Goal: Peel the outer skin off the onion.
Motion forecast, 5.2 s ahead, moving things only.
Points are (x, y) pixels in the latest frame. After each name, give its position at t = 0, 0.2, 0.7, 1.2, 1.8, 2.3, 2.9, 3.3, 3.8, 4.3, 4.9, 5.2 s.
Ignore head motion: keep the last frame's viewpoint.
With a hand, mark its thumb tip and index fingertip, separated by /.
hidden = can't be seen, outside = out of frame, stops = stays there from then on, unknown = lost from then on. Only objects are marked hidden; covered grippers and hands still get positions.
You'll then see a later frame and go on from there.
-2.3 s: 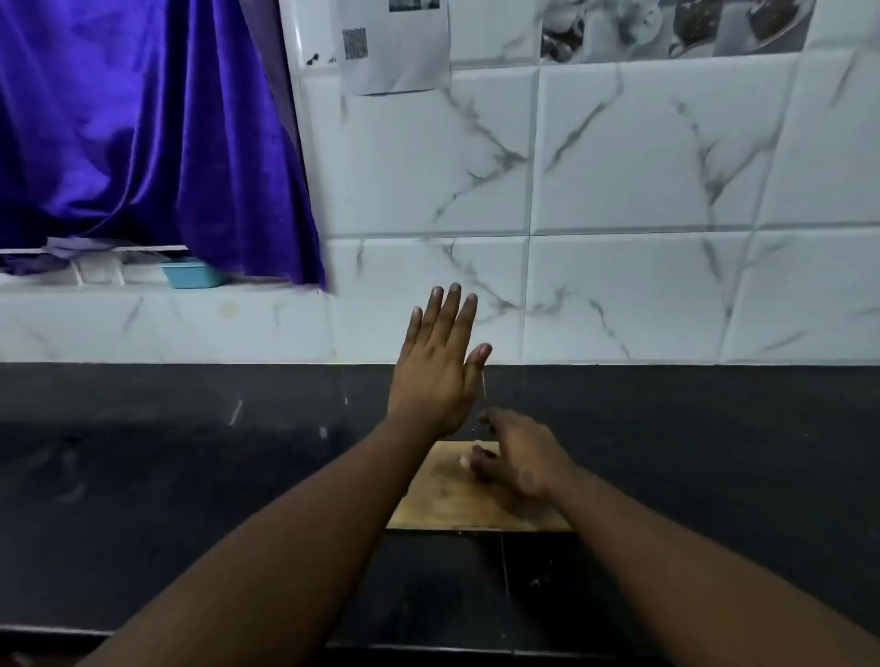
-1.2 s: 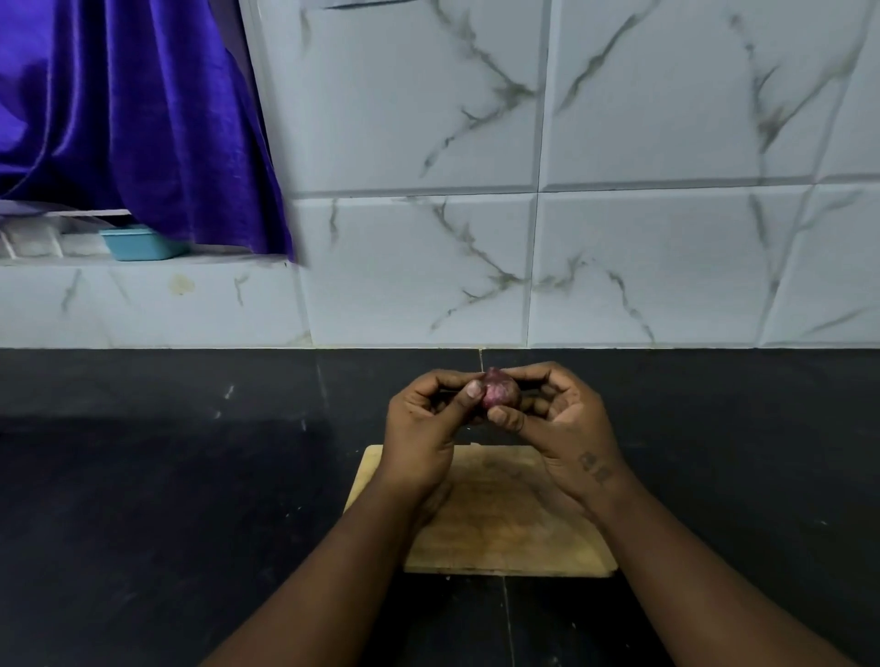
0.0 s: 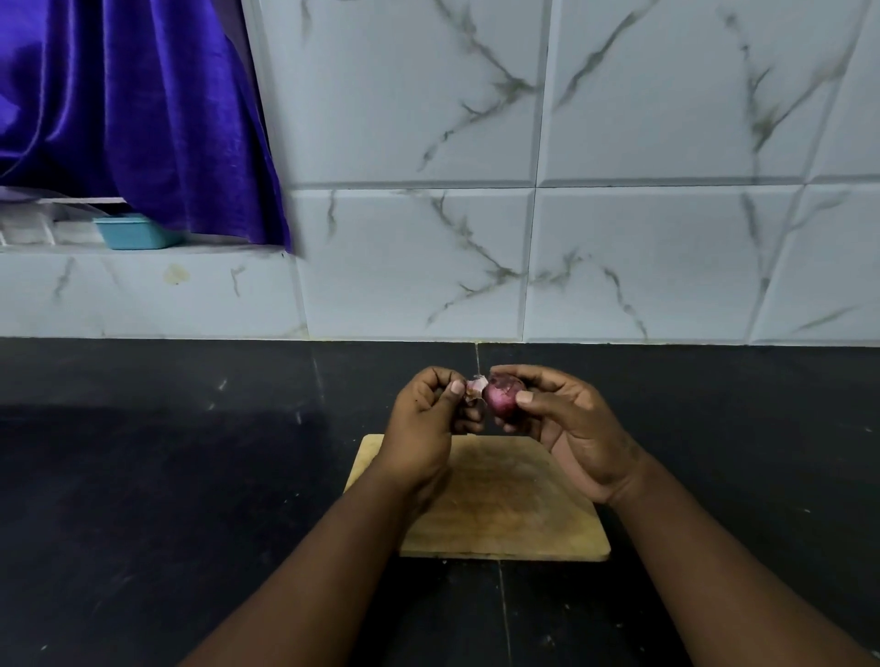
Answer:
small red onion: (503, 396) (512, 409) (497, 405) (509, 396) (500, 402) (498, 404) (516, 402) (501, 402) (506, 406) (505, 406) (510, 395) (532, 385)
left hand: (456, 384)/(468, 392) (463, 399)/(475, 408) (484, 398)/(488, 401) (488, 441)/(490, 442) (492, 404)/(489, 397) (476, 407)/(492, 396) (465, 424)/(476, 435) (471, 391)/(481, 384) (489, 406)/(492, 396) (481, 402)/(487, 395) (450, 395)/(458, 397) (451, 407)/(461, 411)
right hand: (516, 397)/(496, 374) (529, 407)/(503, 384) (497, 422)/(503, 389) (518, 404)/(509, 374) (509, 412)/(502, 384) (508, 413)/(503, 385) (529, 400)/(516, 377) (511, 406)/(499, 379) (497, 432)/(499, 391) (497, 430)/(499, 385) (522, 407)/(509, 373) (544, 386)/(526, 362)

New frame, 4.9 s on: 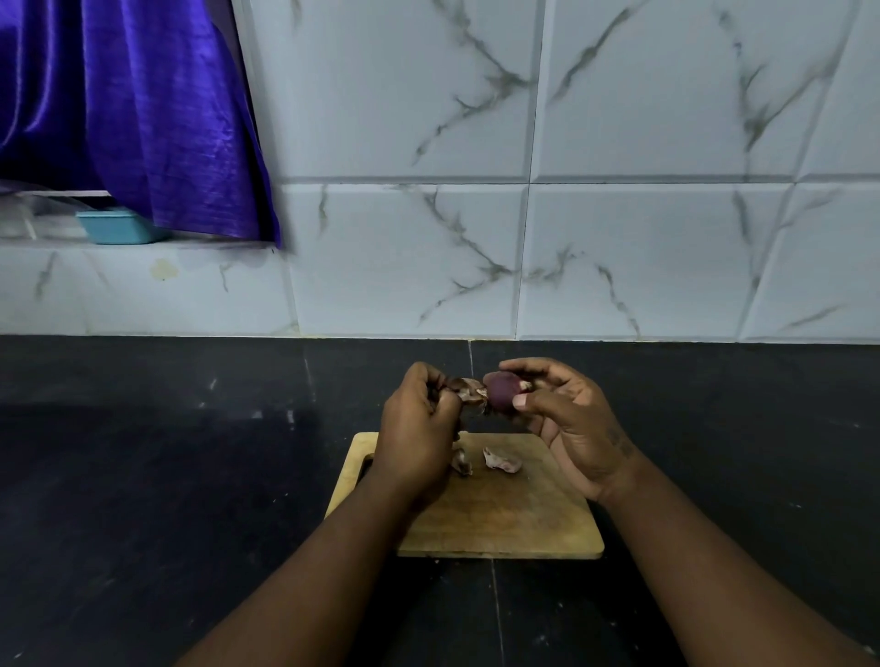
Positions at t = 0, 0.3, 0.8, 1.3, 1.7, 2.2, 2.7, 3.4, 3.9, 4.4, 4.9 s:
small red onion: (503, 392) (526, 382) (513, 389) (502, 389) (506, 389) (500, 394) (509, 391) (505, 398) (504, 406) stops
left hand: (443, 392)/(451, 394) (444, 404)/(454, 408) (465, 417)/(464, 430) (495, 412)/(489, 378) (489, 401)/(493, 393) (474, 393)/(482, 395) (468, 411)/(480, 416) (477, 423)/(479, 404) (481, 408)/(489, 395) (477, 401)/(486, 389) (467, 396)/(483, 394)
right hand: (516, 404)/(502, 369) (538, 382)/(520, 359) (528, 383)/(506, 366) (519, 386)/(505, 376) (505, 397)/(502, 378) (508, 398)/(495, 372) (509, 399)/(504, 366) (495, 417)/(501, 382) (485, 437)/(497, 396) (487, 432)/(491, 390) (489, 426)/(494, 395)

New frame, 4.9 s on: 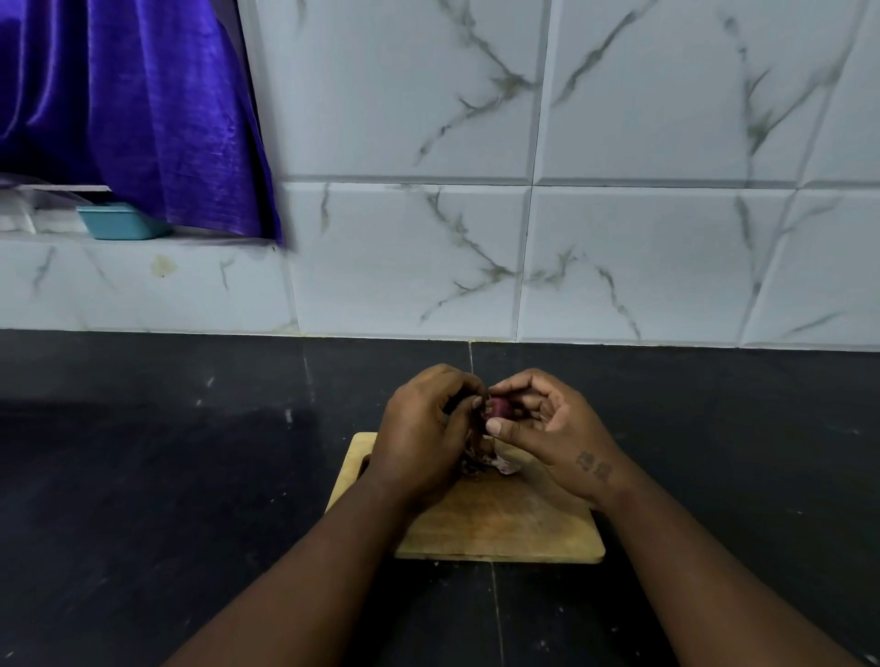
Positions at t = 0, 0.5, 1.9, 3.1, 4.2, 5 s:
left hand: (468, 397)/(484, 395) (466, 391)/(476, 398) (475, 392)/(483, 394) (475, 399)/(489, 383) (481, 400)/(489, 387) (452, 431)/(457, 429)
right hand: (490, 428)/(495, 396) (493, 417)/(495, 379) (499, 410)/(487, 385) (505, 405)/(496, 386) (507, 395)/(494, 385) (508, 401)/(496, 378)

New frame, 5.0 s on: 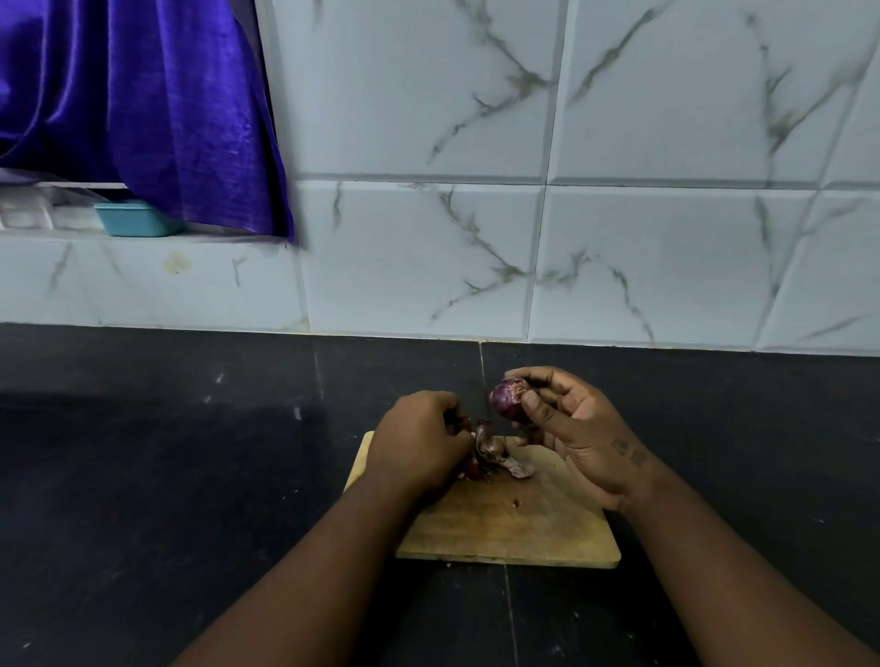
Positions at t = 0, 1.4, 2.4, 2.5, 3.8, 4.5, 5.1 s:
left hand: (465, 431)/(470, 429) (489, 402)/(496, 387) (487, 395)/(494, 396) (481, 394)/(491, 395) (483, 388)/(488, 393) (467, 424)/(468, 425) (497, 389)/(491, 390)
right hand: (523, 402)/(510, 378) (531, 393)/(508, 386) (527, 393)/(507, 385) (523, 396)/(504, 386) (509, 411)/(506, 379) (535, 384)/(514, 364) (516, 401)/(501, 379)

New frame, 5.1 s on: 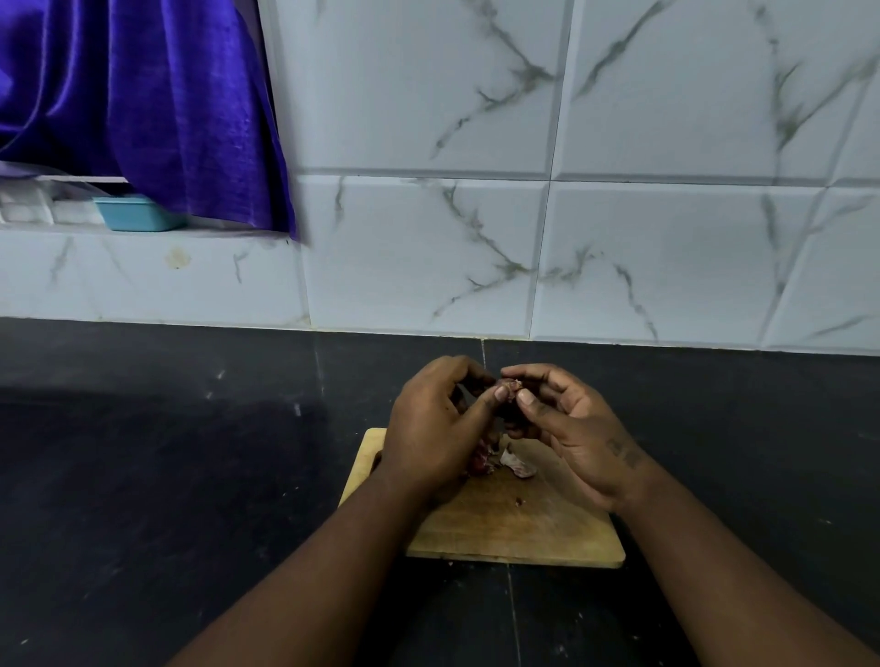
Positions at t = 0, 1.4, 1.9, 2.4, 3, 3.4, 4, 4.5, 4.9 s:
left hand: (501, 386)/(494, 387) (475, 390)/(481, 383) (488, 392)/(498, 379) (493, 396)/(501, 386) (479, 388)/(489, 393) (486, 375)/(490, 388) (502, 395)/(498, 387) (451, 380)/(453, 382) (460, 377)/(471, 414)

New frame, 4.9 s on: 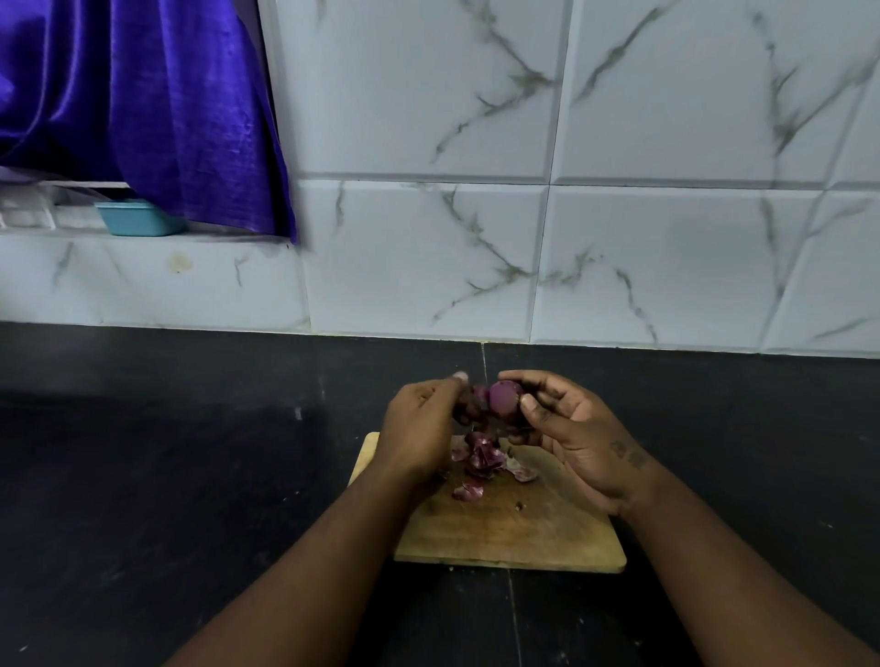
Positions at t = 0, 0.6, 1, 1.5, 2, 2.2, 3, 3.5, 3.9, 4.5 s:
left hand: (460, 381)/(471, 419) (463, 425)/(472, 419) (488, 398)/(497, 382) (495, 402)/(501, 388) (488, 395)/(495, 391) (481, 387)/(486, 391) (474, 392)/(474, 423) (491, 394)/(497, 387) (489, 395)/(497, 390) (469, 398)/(469, 413)
right hand: (522, 405)/(506, 380) (524, 399)/(502, 378) (526, 395)/(506, 379) (525, 397)/(508, 397) (522, 398)/(509, 388) (527, 399)/(510, 385) (529, 392)/(514, 379) (528, 394)/(514, 381) (528, 397)/(513, 382) (534, 391)/(512, 373)

